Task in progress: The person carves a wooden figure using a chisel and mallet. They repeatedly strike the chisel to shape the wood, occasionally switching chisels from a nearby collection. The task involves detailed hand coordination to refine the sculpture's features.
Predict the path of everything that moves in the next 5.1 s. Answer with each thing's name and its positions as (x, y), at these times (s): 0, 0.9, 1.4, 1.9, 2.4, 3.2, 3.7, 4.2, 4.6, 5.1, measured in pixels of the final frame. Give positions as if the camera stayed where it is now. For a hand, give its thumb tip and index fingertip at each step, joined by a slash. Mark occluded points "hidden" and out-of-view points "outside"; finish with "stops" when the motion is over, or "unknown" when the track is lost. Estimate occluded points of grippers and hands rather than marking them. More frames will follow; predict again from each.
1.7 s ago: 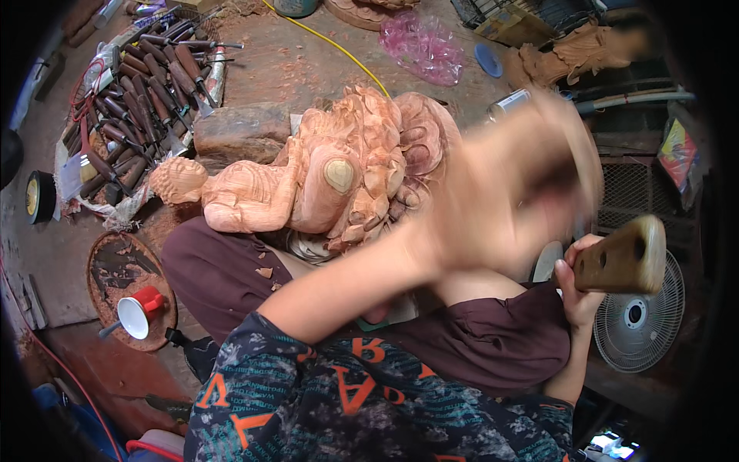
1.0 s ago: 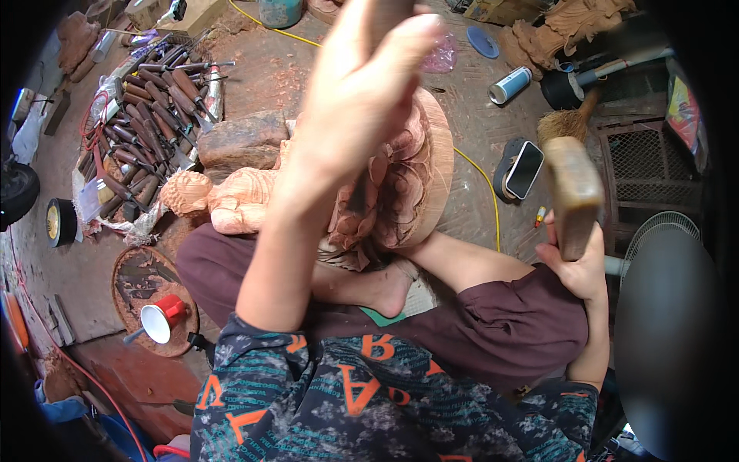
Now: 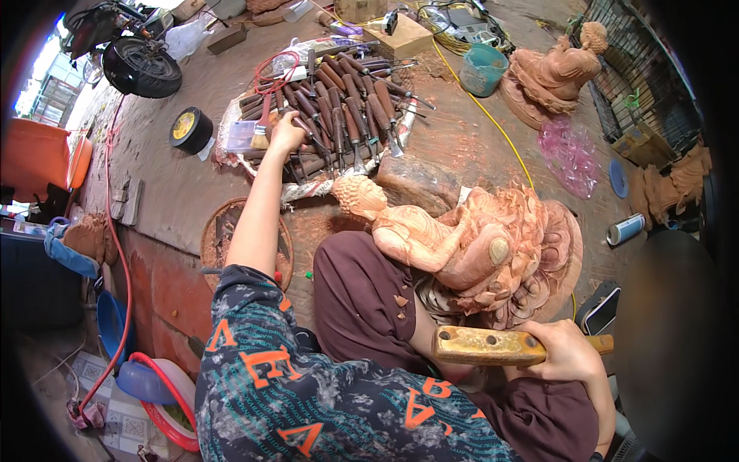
flat wooden mallet with holes: (520, 346) (490, 334) (493, 333) (494, 333) (492, 336) (491, 337) (495, 341) (507, 329) (676, 295) (637, 235)
small gouge with brown wooden handle: hidden hidden hidden hidden hidden hidden (300, 67) (360, 89) (518, 253) (526, 253)
left hand: (299, 133)/(298, 112) (336, 121)/(334, 121) (314, 140)/(311, 131) (347, 138)/(344, 124) (348, 137)/(344, 136) (337, 112)/(331, 114) (301, 84)/(296, 85) (367, 86)/(373, 66) (531, 263)/(529, 234) (537, 268)/(535, 239)
right hand: (522, 370)/(525, 340) (496, 356)/(494, 327) (491, 360)/(494, 324) (493, 360)/(493, 322) (495, 361)/(493, 325) (490, 361)/(490, 326) (489, 366)/(487, 334) (525, 348)/(529, 312) (634, 297)/(660, 232) (634, 297)/(659, 235)

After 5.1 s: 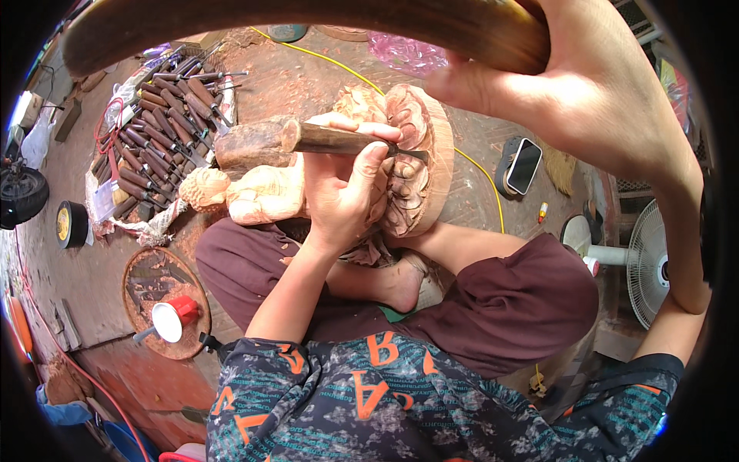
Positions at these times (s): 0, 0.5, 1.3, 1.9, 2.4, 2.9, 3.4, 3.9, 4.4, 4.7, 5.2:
flat wooden mallet with holes: (439, 25) (465, 64) (441, 31) (543, 31) (536, 25) (466, 45) (570, 9) (546, 22) (550, 9) (489, 91) (505, 117)
small gouge with brown wooden handle: (352, 141) (377, 135) (355, 147) (359, 141) (353, 135) (390, 120) (390, 112) (337, 141) (358, 158) (368, 174) (385, 199)
left hand: (377, 149)/(352, 122) (402, 140)/(380, 111) (390, 156)/(373, 128) (395, 150)/(380, 124) (393, 148)/(379, 119) (403, 139)/(395, 105) (419, 140)/(402, 110) (383, 151)/(357, 124) (394, 170)/(375, 139) (415, 168)/(412, 152) (427, 199)/(425, 178)
right hand: (494, 93)/(475, 10) (517, 72)/(499, 3) (526, 80)/(507, 14) (540, 76)/(523, 14) (537, 67)/(517, 11) (534, 40)/outside (586, 66)/outside (571, 72)/outside (568, 65)/outside (556, 58)/outside (550, 105)/(508, 57)

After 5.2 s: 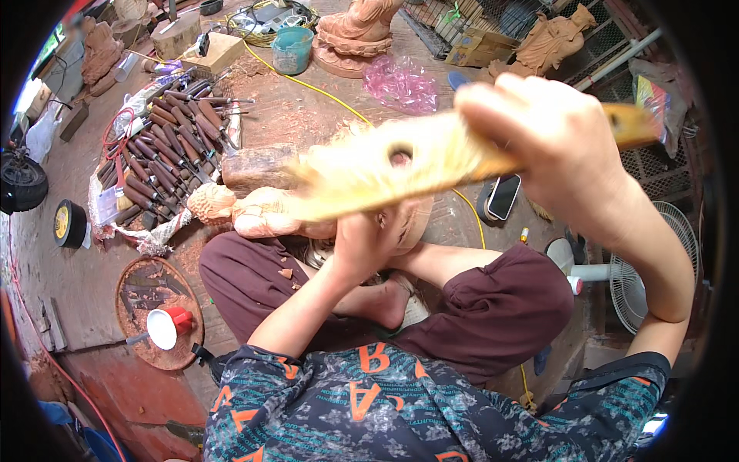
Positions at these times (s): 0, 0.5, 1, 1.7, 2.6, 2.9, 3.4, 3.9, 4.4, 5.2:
flat wooden mallet with holes: (473, 144) (457, 84) (496, 74) (580, 64) (504, 106) (493, 100) (501, 100) (499, 97) (533, 75) (504, 12)
small gouge with brown wooden handle: (381, 217) (357, 185) (366, 173) (392, 149) (332, 130) (302, 123) (326, 122) (327, 121) (329, 116) (402, 101)
left hand: (416, 217)/(414, 200) (385, 185)/(366, 169) (401, 176)/(388, 157) (412, 163)/(401, 142) (368, 344)/(387, 360) (277, 138)/(291, 91) (324, 118)/(359, 114) (333, 112)/(360, 108) (347, 99)/(370, 100) (420, 70)/(424, 92)
right hand: (510, 133)/(475, 99) (498, 132)/(464, 64) (506, 109)/(468, 48) (540, 78)/(503, 35) (492, 154)/(487, 114) (480, 157)/(478, 114) (475, 153)/(474, 107) (475, 148)/(476, 104) (508, 41)/(502, 13) (509, 61)/(480, 12)

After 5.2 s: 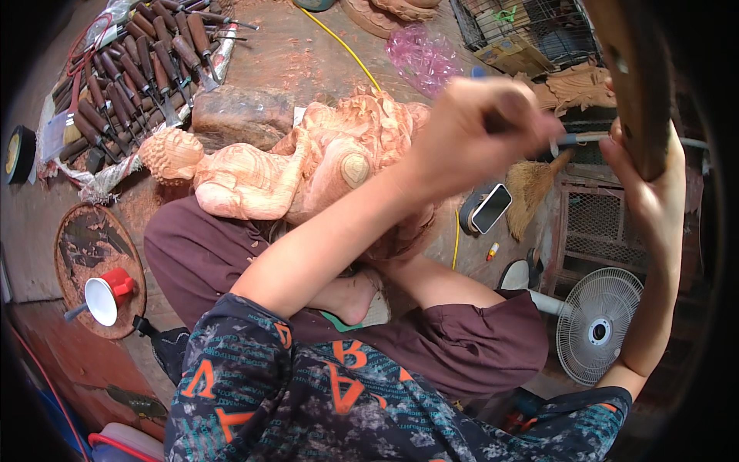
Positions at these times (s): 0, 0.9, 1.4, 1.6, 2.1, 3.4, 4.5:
flat wooden mallet with holes: (641, 98) (586, 93) (581, 113) (613, 136) (619, 187) (564, 240) (576, 220)
small gouge with brown wooden handle: (502, 118) (499, 86) (480, 92) (431, 109) (430, 191) hidden hidden
left hand: (550, 101)/(532, 123) (548, 91)/(530, 108) (528, 107)/(519, 134) (521, 119)/(503, 154) (506, 183)/(481, 201) (480, 191)/(492, 165) (431, 186)/(437, 177)
right hand: (615, 137)/(619, 76) (630, 133)/(634, 82) (618, 166)/(617, 105) (606, 195)/(613, 141) (593, 217)/(617, 173) (590, 247)/(603, 222) (610, 244)/(629, 208)

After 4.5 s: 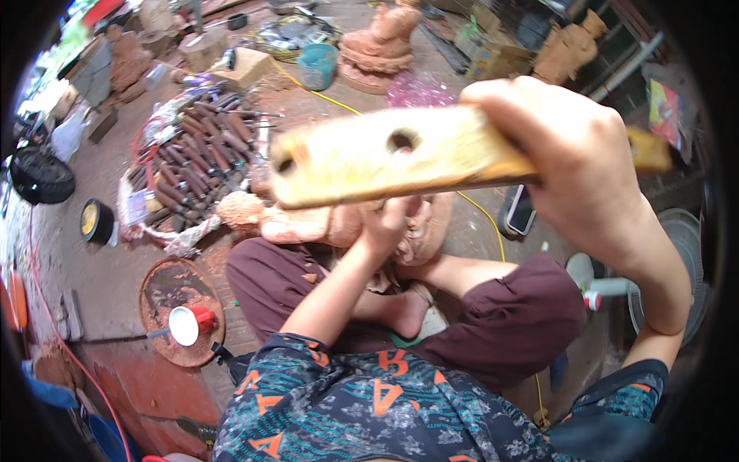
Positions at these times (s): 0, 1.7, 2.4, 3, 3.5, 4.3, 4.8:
flat wooden mallet with holes: (468, 148) (433, 178) (445, 180) (456, 177) stops
right hand: (531, 153)/(493, 112) (438, 215)/(436, 181) (442, 215)/(440, 185) (450, 215)/(447, 187) (449, 215)/(447, 189) (454, 215)/(452, 191) (449, 219)/(448, 193)

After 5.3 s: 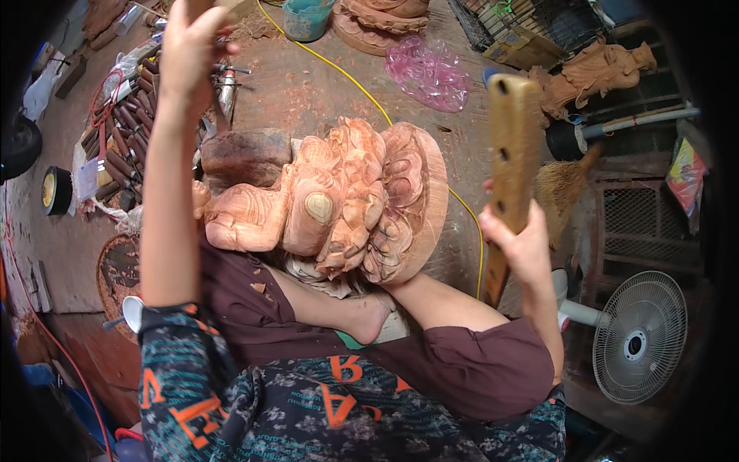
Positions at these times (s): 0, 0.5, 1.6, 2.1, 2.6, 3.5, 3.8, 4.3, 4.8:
flat wooden mallet with holes: (508, 185) (637, 223) (642, 211) (621, 210) (634, 258) (634, 242) (638, 256) (637, 261) (633, 242)
wide flat chisel with reddish-brown handle: (206, 58) (535, 202) (520, 184) (513, 209) (523, 205) (527, 219) (521, 200) (526, 239) (517, 221)
left hand: (219, 8)/(216, 8) (580, 234)/(604, 161) (576, 212)/(566, 153) (576, 236)/(583, 181) (577, 232)/(573, 174) (574, 255)/(584, 204) (571, 227)/(571, 176) (570, 275)/(580, 220) (567, 250)/(564, 197)
right hand: (480, 217)/(488, 189) (610, 225)/(619, 190) (595, 227)/(626, 197) (582, 236)/(609, 202) (612, 237)/(646, 204) (595, 249)/(625, 208) (609, 244)/(637, 213) (599, 266)/(635, 222) (593, 255)/(616, 237)

